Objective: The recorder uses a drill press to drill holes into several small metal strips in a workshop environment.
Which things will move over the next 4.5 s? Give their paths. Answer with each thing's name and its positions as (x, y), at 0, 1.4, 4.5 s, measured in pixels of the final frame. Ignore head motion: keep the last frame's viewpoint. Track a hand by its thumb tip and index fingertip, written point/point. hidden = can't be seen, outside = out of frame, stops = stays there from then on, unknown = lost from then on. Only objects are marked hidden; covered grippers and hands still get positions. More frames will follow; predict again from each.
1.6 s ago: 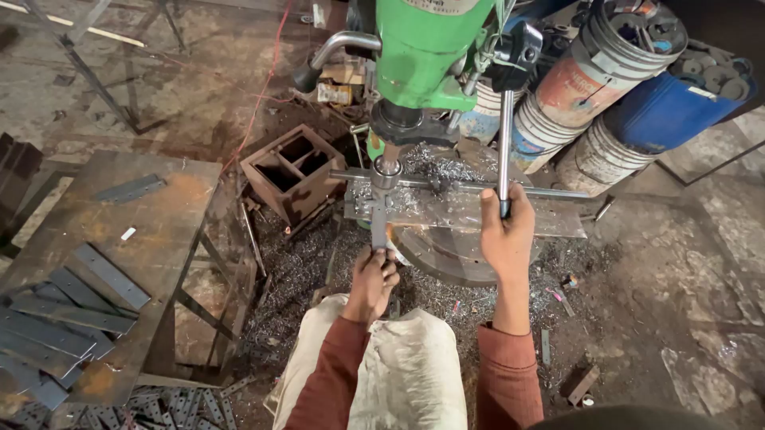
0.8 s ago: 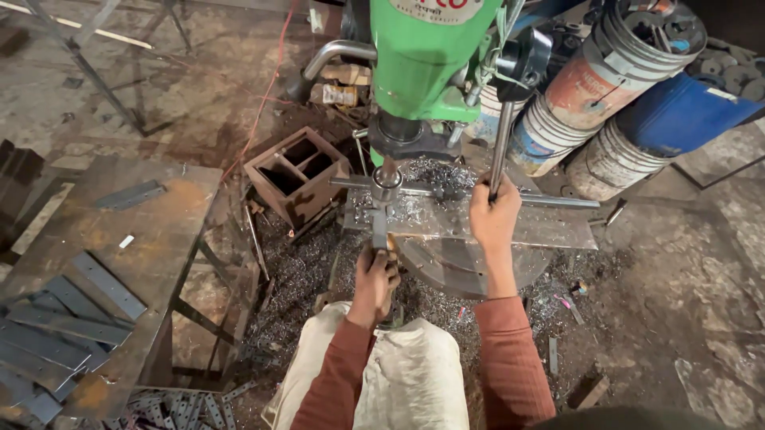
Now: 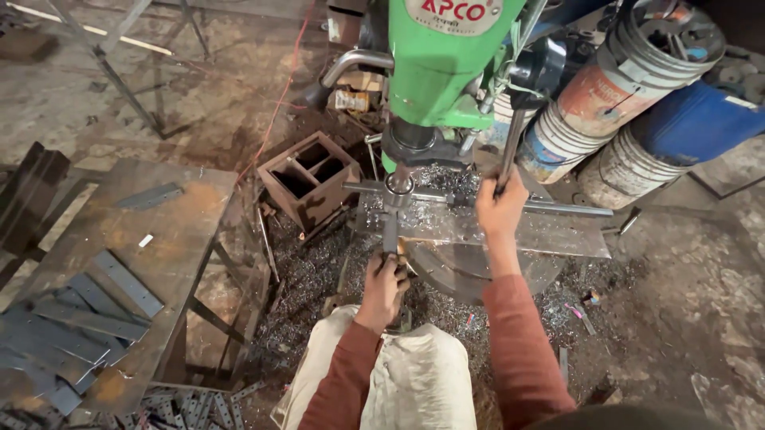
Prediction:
drill press feed lever with black grip: (510, 150) (517, 172) (544, 171)
flat gray metal strip: (390, 236) (380, 256) (358, 273)
left hand: (394, 257)/(395, 252) (369, 278)/(376, 283) (349, 303)/(356, 304)
right hand: (492, 177)/(493, 177) (496, 215)/(495, 216) (542, 288)/(554, 277)

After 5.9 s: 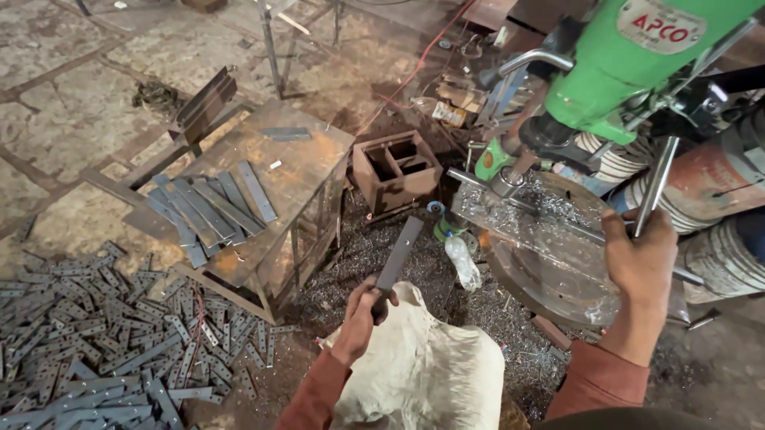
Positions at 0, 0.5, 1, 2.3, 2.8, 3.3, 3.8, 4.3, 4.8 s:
drill press feed lever with black grip: (653, 195) (647, 193) (646, 207) (639, 195) (637, 196) (638, 197) (638, 199) (633, 202) (624, 193)
flat gray metal strip: (397, 257) (255, 347) hidden hidden hidden hidden hidden hidden hidden
flat gray metal strip: hidden hidden hidden (343, 240) (470, 253) (468, 252) (471, 239) stops
left hand: (375, 291)/(390, 287) (252, 353)/(260, 354) (198, 356)/(195, 356) (317, 274)/(323, 266) (454, 275)/(452, 280) (457, 278)/(456, 289) (465, 264)/(466, 266) (472, 252)/(475, 250) (470, 256)/(474, 248)
right hand: (609, 214)/(626, 227) (602, 218)/(617, 235) (607, 229)/(621, 237) (600, 218)/(619, 227) (599, 217)/(619, 225) (599, 218)/(616, 226) (600, 219)/(618, 227) (599, 219)/(601, 230) (595, 197)/(597, 208)

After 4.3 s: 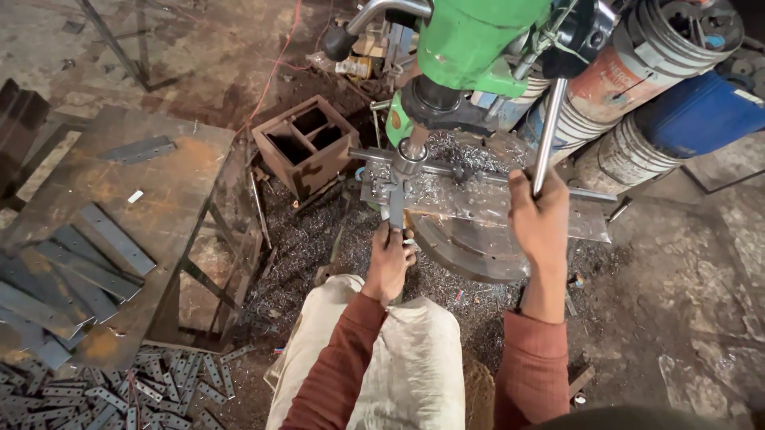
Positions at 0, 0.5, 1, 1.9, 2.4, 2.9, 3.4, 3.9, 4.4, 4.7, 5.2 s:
drill press feed lever with black grip: (547, 141) (537, 127) (536, 127) (542, 134) (566, 144) (568, 145) (565, 143) (567, 144) (559, 141) (548, 132) (543, 124)
flat gray metal strip: (396, 211) (399, 212) (398, 208) (403, 210) (430, 252) (391, 298) (388, 283) (407, 220) (407, 207) stops
left hand: (399, 229)/(402, 225) (398, 234)/(400, 224) (397, 231)/(403, 224) (404, 233)/(408, 228) (413, 280)/(415, 271) (395, 307)/(391, 294) (381, 313)/(384, 303) (406, 249)/(412, 239) (409, 225)/(412, 216) (409, 227)/(409, 219) (409, 232)/(410, 225)
right hand: (514, 173)/(519, 184) (509, 144)/(513, 155) (510, 145)/(515, 148) (516, 156)/(522, 165) (529, 180)/(543, 193) (530, 182)/(547, 192) (527, 182)/(545, 180) (529, 181)/(544, 185) (522, 176)/(537, 191) (516, 155)/(524, 166) (517, 138)/(526, 146)

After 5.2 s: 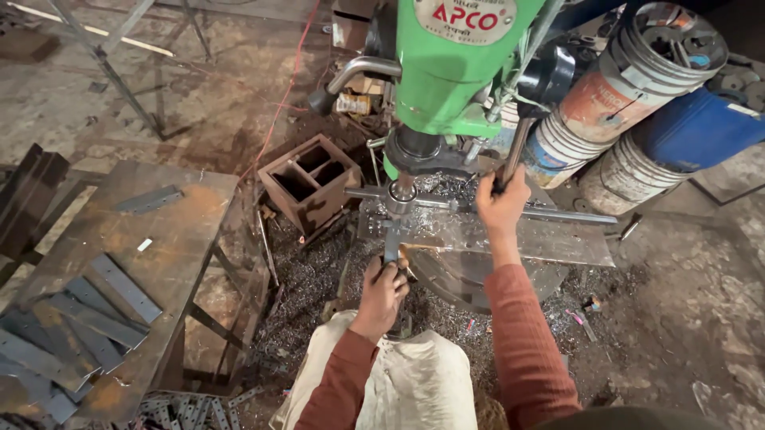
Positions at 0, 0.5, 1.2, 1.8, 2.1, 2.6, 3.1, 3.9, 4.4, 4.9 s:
drill press feed lever with black grip: (513, 156) (522, 175) (520, 171) (520, 169) (521, 173) (526, 170) (535, 167) (520, 177) (518, 176) (518, 183)
flat gray metal strip: (391, 244) (392, 243) (395, 283) (406, 291) (388, 294) (215, 415) outside hidden hidden hidden
left hand: (394, 264)/(396, 258) (394, 263)/(390, 258) (386, 315)/(386, 292) (385, 327)/(397, 311) (373, 332)/(385, 318) outside/(239, 423) outside outside unknown
right hand: (490, 171)/(500, 177) (496, 210)/(507, 222) (495, 203)/(505, 216) (490, 213)/(508, 223) (485, 222)/(500, 217) (485, 223)/(502, 232) (493, 223)/(511, 234) (479, 230)/(497, 237) (495, 220)/(496, 230) (493, 239)/(493, 222)

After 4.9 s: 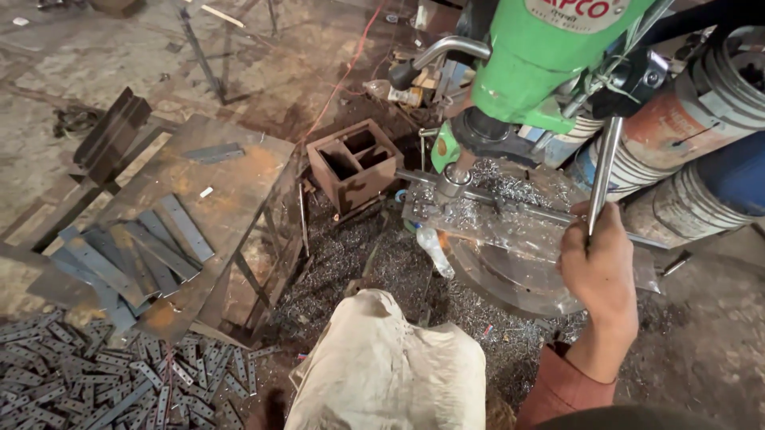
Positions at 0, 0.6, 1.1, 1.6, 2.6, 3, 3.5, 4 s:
drill press feed lever with black grip: (602, 179) (603, 171) (601, 169) (598, 180) (610, 197) stops
flat gray metal strip: (186, 228) (187, 222) (188, 210) (344, 239) (435, 291) (451, 294) (449, 285) (422, 231)
left hand: (277, 415)/(278, 402) (210, 253)/(185, 242) (191, 224)/(189, 232) (333, 271)/(337, 271) (430, 347)/(423, 329) (432, 356)/(430, 337) stops
right hand: (575, 230)/(577, 214) (580, 213)/(579, 217) (580, 215)/(583, 211) (575, 223)/(583, 220) (439, 320)/(440, 317) (454, 327)/(451, 323) (457, 315)/(460, 301) (442, 276)/(437, 247)

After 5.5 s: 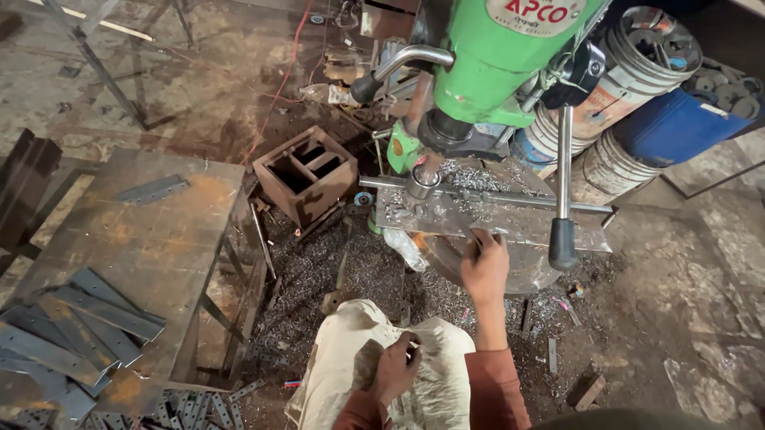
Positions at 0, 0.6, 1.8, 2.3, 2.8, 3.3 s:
flat gray metal strip: (460, 223) (403, 283) (370, 188) (389, 188) (389, 188) (345, 181)
left hand: (419, 350)/(417, 342) (413, 312)/(416, 306) (350, 192)/(360, 176) (367, 187)/(381, 176) (366, 184)/(385, 180) (331, 176)/(332, 166)
right hand: (471, 243)/(471, 233) (413, 330)/(420, 311) (431, 373)/(431, 367) stops

